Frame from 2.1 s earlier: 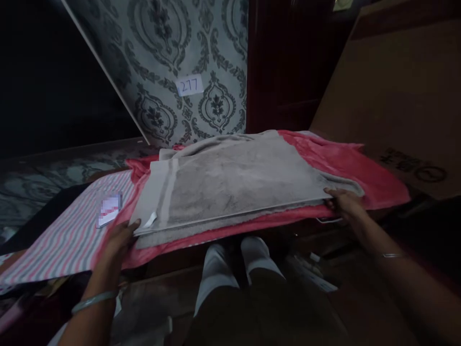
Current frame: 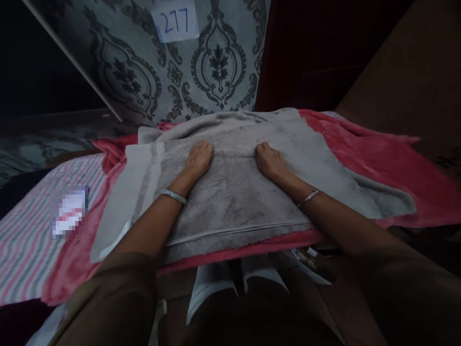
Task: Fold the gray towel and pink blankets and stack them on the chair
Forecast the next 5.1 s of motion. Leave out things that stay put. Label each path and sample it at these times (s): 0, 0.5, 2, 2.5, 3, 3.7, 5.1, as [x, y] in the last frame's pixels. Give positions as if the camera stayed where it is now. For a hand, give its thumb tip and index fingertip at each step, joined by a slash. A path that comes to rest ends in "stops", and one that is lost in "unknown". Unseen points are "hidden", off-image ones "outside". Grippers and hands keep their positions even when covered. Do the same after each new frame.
left hand: [209, 152]/[211, 153] [213, 161]/[214, 158] [190, 222]/[186, 201] [108, 241]/[105, 227] [107, 223]/[109, 228] [101, 226]/[109, 229] [108, 225]/[110, 234]
right hand: [260, 154]/[255, 153] [256, 157]/[252, 156] [315, 193]/[311, 179] [318, 194]/[315, 179] [320, 194]/[316, 179] [277, 183]/[272, 175] [185, 161]/[185, 162]

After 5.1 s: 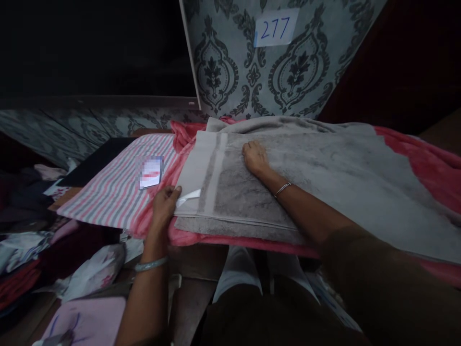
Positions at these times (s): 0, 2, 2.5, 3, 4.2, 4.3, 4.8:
gray towel with pale striped border: [295, 181] [285, 192] [281, 184] [280, 191] [279, 176] stops
left hand: [180, 187]/[178, 195] [181, 175]/[179, 189] [169, 178]/[160, 182] [176, 189]/[167, 193] [327, 197]/[336, 187] [328, 197]/[338, 186] [328, 199]/[335, 182]
right hand: [246, 150]/[244, 151] [433, 208]/[431, 208] [460, 211]/outside [443, 227]/[447, 226] [337, 139]/[332, 131] [326, 139]/[321, 134] [311, 140]/[309, 137]

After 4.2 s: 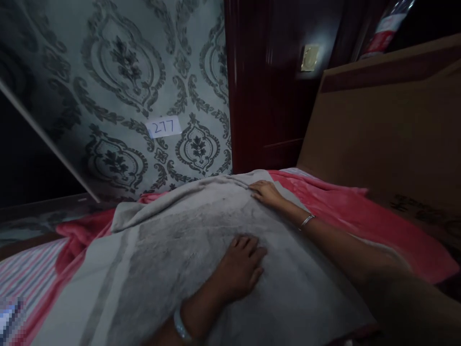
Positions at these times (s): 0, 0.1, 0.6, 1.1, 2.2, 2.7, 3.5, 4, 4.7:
gray towel with pale striped border: [216, 259] [216, 259] [216, 259] [213, 261] [214, 256] [214, 253] [215, 274] stops
left hand: [264, 273]/[267, 253] [265, 273]/[268, 251] [266, 274]/[264, 246] [264, 276]/[257, 242] [259, 269]/[256, 241] [258, 268]/[256, 240] [228, 261]/[218, 237] [129, 256]/[118, 247] [171, 234]/[164, 223]
right hand: [253, 196]/[248, 189] [245, 198]/[241, 193] [234, 202]/[233, 199] [235, 199]/[234, 200] [268, 187]/[269, 186] [273, 184]/[273, 183] [245, 221]/[243, 209] stops

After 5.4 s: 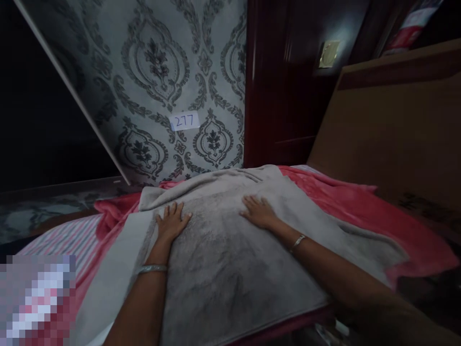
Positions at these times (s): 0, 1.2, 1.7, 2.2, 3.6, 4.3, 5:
left hand: [189, 213]/[182, 204] [228, 249]/[226, 229] [262, 290]/[261, 265] [269, 301]/[275, 299] [156, 296]/[145, 271] [168, 248]/[164, 232] [199, 233]/[193, 218]
right hand: [240, 212]/[241, 201] [349, 248]/[336, 233] [380, 280]/[353, 258] [386, 277]/[362, 271] [314, 265]/[299, 240] [283, 240]/[275, 226] [304, 208]/[305, 198]

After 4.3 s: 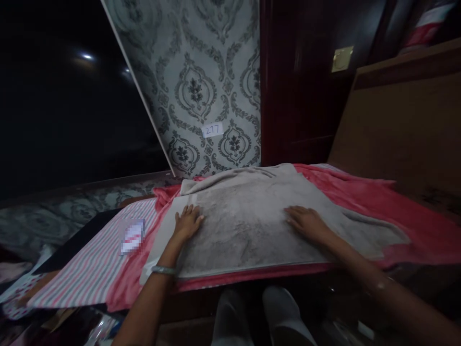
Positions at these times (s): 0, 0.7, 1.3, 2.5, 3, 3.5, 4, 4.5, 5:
gray towel with pale striped border: [243, 227] [243, 227] [243, 227] [243, 227] [243, 227] [243, 227] [243, 227] [247, 225] [261, 222]
left hand: [201, 216]/[198, 207] [222, 211]/[217, 201] [221, 211]/[217, 201] [204, 204]/[200, 197] [192, 210]/[190, 203] [158, 261]/[156, 251] [151, 266]/[149, 275] [153, 264]/[151, 265] unknown
right hand: [287, 219]/[283, 210] [314, 198]/[317, 190] [271, 187]/[267, 177] [287, 182]/[289, 177] [288, 182]/[290, 177] [281, 194]/[279, 191] [275, 224]/[269, 217] [275, 224]/[269, 217] [271, 222]/[266, 215]

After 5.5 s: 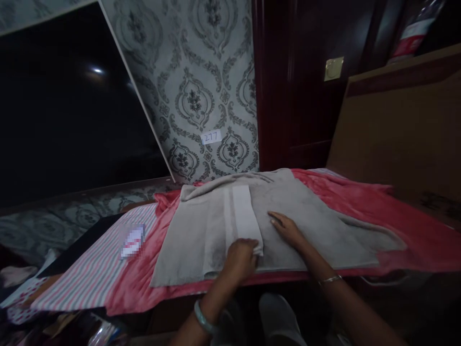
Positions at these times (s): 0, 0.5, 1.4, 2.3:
left hand: [252, 253]/[260, 239] [250, 250]/[257, 235] [254, 258]/[263, 241] [264, 262]/[273, 248]
right hand: [271, 221]/[265, 214] [268, 216]/[263, 210] [251, 204]/[247, 191] [257, 204]/[253, 195]

